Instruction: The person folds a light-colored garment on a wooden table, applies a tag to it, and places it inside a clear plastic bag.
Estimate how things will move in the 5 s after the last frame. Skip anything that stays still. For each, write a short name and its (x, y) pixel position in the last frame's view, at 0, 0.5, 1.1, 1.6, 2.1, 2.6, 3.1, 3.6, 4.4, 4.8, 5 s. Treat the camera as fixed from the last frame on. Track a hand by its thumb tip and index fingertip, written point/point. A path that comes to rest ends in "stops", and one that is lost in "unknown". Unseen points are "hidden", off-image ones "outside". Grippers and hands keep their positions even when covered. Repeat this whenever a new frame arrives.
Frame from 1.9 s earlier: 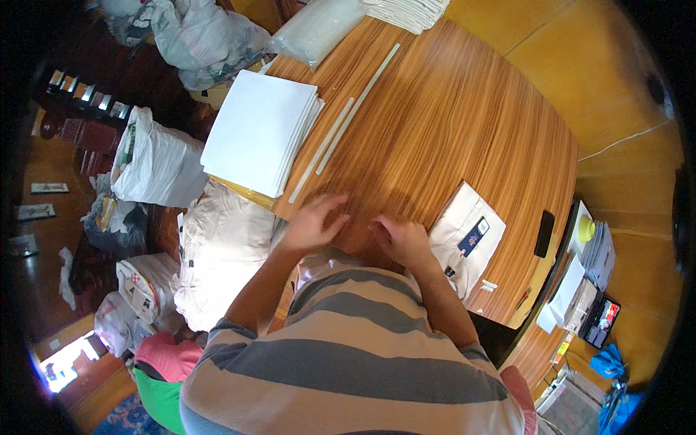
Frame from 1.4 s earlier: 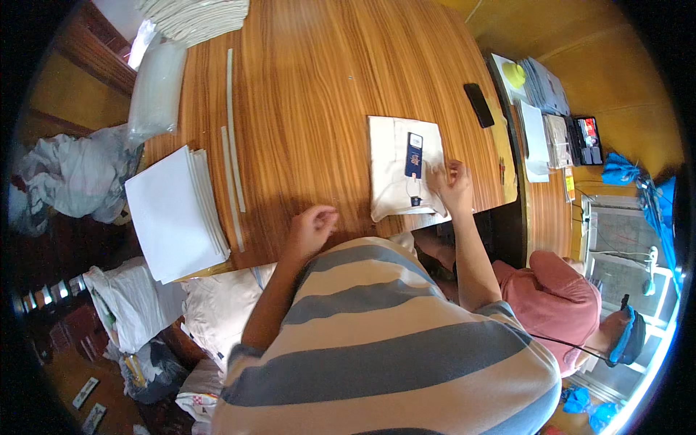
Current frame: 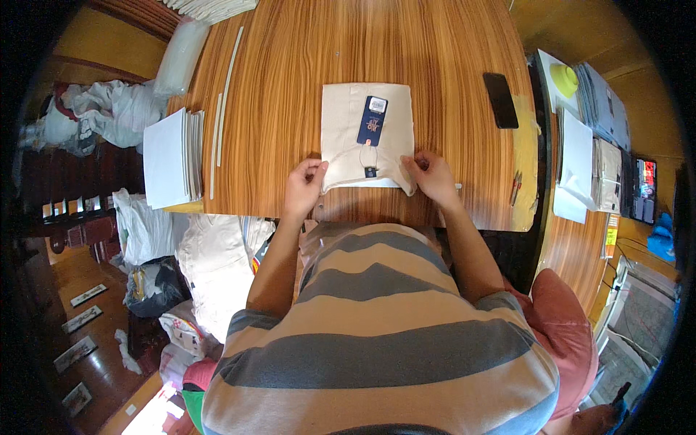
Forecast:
pack of clear plastic bags: (182, 58) (182, 58) (182, 58) (182, 58) (182, 58) (182, 58) (182, 58) (189, 58) (265, 74) (275, 149) (262, 152)
left hand: (328, 168)/(328, 170) (326, 167)/(328, 176) (330, 168)/(311, 157) (361, 179)/(340, 129) (361, 170)/(344, 129) (366, 180)/(345, 129) (344, 163)/(335, 135) (182, 59)/(171, 71) (240, 110)/(221, 78) (252, 174)/(238, 110) (256, 186)/(237, 118)
right hand: (406, 161)/(414, 169) (404, 174)/(410, 180) (408, 165)/(417, 163) (369, 176)/(381, 137) (369, 135)/(391, 133) (377, 127)/(393, 128) (400, 140)/(412, 134) (350, 170)/(355, 169) (257, 101)/(287, 76) (291, 171)/(306, 122) (304, 159)/(301, 104)

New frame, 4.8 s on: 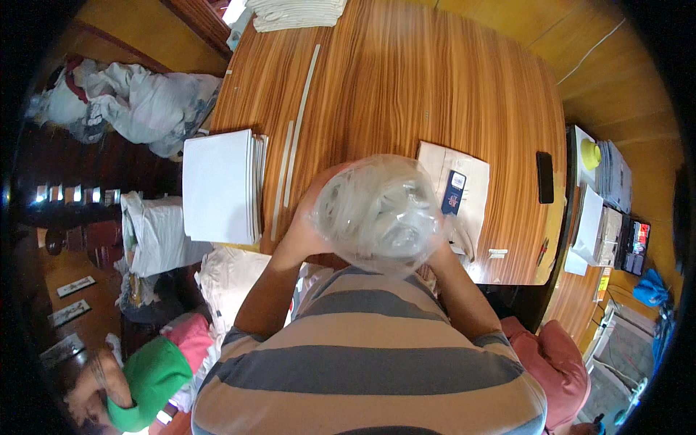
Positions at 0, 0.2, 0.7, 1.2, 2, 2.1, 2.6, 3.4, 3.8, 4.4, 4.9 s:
pack of clear plastic bags: (378, 214) (380, 224) (389, 220) (398, 226) (394, 217) (388, 219) (386, 216) (398, 207) (394, 211) (385, 197) (392, 123)
single clear plastic bag: hidden hidden hidden hidden hidden hidden hidden (425, 164) (452, 130) (504, 197) (517, 218)
left hand: (366, 245)/(346, 167) (370, 257)/(344, 175) (385, 255)/(382, 192) (385, 263)/(414, 202) (364, 258)/(375, 192) (361, 253)/(368, 214) (358, 244)/(355, 174) (406, 217)/(402, 146) (412, 207)/(406, 156) (390, 238)/(401, 139) (380, 163)/(357, 112)
right hand: (386, 235)/(401, 186) (430, 242)/(433, 188) (411, 184)/(410, 176) (429, 199)/(427, 188) (424, 204)/(427, 200) (422, 195)/(422, 189) (413, 191)/(424, 186) (436, 142)/(469, 143) (548, 100)/(553, 97) unknown

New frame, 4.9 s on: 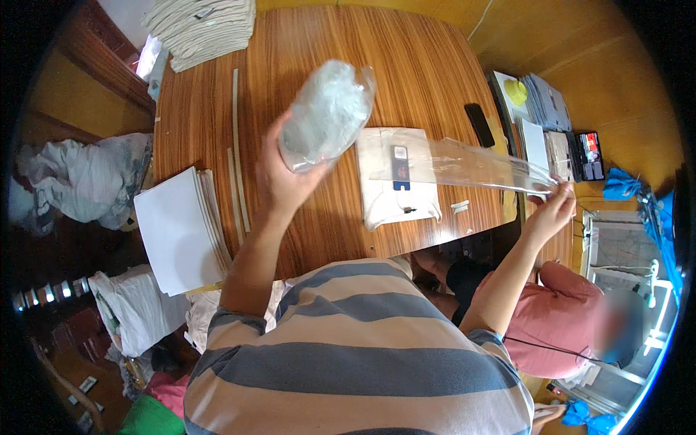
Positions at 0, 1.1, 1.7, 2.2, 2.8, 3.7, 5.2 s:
pack of clear plastic bags: (326, 114) (320, 123) (285, 111) (276, 113) stops
single clear plastic bag: (468, 165) (433, 185) (452, 158) (395, 113) (379, 105) (380, 117) (389, 131)
left hand: (325, 155)/(292, 112) (433, 196)/(435, 188) (340, 129)/(322, 96) (371, 124)/(371, 122) (350, 140)/(345, 140) (353, 167)/(345, 166) (365, 192)/(363, 186)
right hand: (568, 185)/(557, 182) (471, 187)/(481, 155) (454, 152)/(455, 153) (422, 136)/(417, 136) (408, 134)/(409, 132) (421, 161)/(418, 161) (427, 181)/(430, 176)

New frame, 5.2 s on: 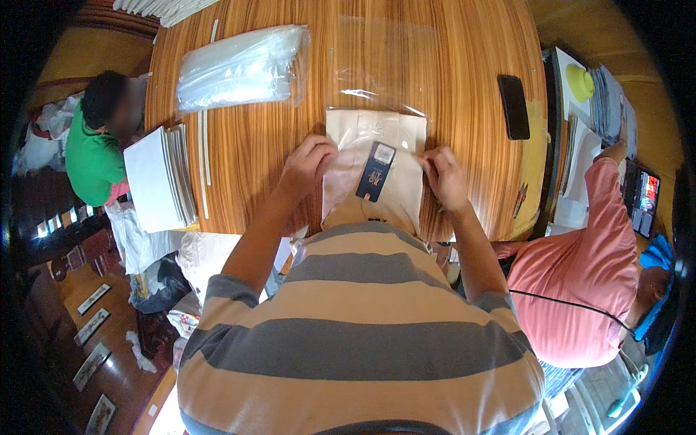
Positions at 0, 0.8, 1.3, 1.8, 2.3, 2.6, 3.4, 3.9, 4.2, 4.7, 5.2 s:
folded cream garment with navy tag: (374, 169) (374, 169) (365, 162) (357, 150) (350, 162) (354, 178) (321, 311) (360, 176) (397, 152) (422, 146) (423, 150)
single clear plastic bag: (380, 92) (373, 117) (360, 150) (353, 133) (351, 145) (359, 152) (372, 234) (373, 150) (391, 136) (392, 126) (392, 133)
left hand: (334, 162)/(332, 155) (322, 186)/(328, 180) (352, 217)/(350, 203) (397, 210)/(406, 202) (356, 225)/(360, 169) (363, 231)/(374, 192) (329, 165)/(352, 144) (387, 179)/(384, 144) (391, 165)/(409, 134) (411, 189)/(431, 170) (410, 197)/(420, 183)
right hand: (420, 163)/(426, 158) (421, 189)/(424, 181) (420, 209)/(421, 208) (384, 149)/(384, 158) (386, 155)/(376, 167) (392, 186)/(382, 190) (391, 246)/(413, 229) (355, 239)/(354, 231) (420, 206)/(424, 187) (429, 195)/(429, 184) (430, 215)/(434, 207)

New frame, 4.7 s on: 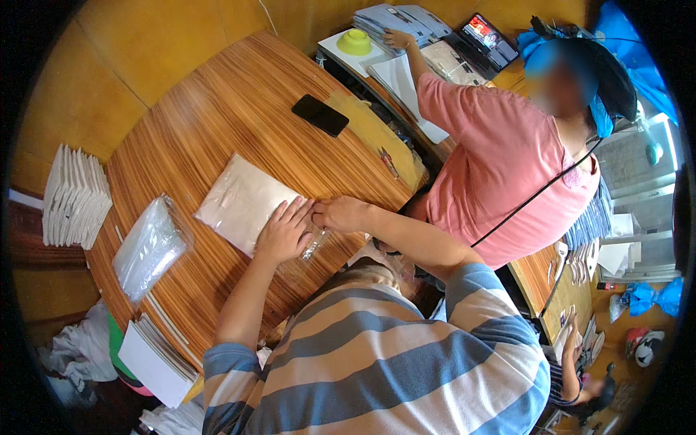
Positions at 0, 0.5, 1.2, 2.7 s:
left hand: (309, 236)/(309, 212) (313, 242)/(312, 227) (309, 243)/(321, 223) (309, 244)/(323, 223)
right hand: (326, 228)/(321, 221) (338, 239)/(335, 232) (320, 254)/(321, 246) (304, 274)/(303, 266)

